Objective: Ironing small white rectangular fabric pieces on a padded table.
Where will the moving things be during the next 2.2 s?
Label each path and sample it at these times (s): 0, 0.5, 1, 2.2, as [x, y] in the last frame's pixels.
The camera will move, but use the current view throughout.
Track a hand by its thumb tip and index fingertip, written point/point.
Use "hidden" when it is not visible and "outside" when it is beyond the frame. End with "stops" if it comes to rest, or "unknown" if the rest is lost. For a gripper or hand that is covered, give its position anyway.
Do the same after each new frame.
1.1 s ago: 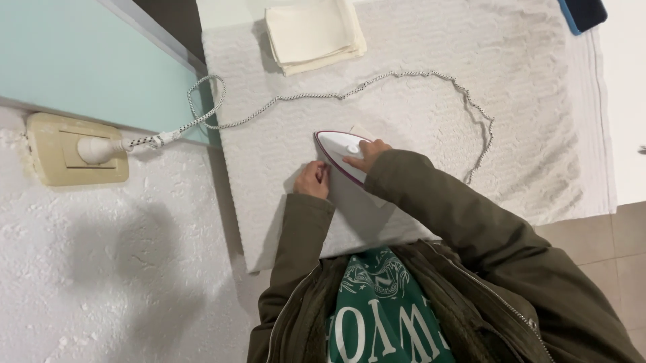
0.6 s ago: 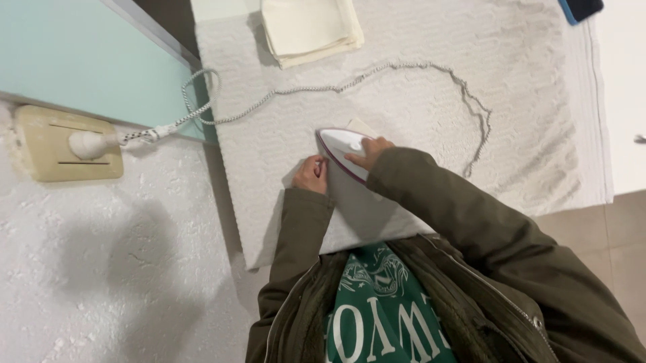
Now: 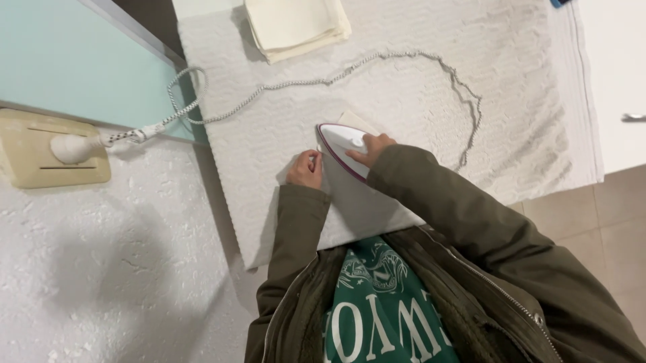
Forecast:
white iron with magenta trim: [353, 152] [360, 155] [362, 145] [436, 123]
left hand: [319, 156]/[316, 155] [319, 155]/[315, 153] [320, 161]/[324, 147] [353, 133]/[343, 124]
right hand: [349, 156]/[370, 148] [354, 156]/[373, 146] [357, 141]/[376, 136] [422, 129]/[439, 100]

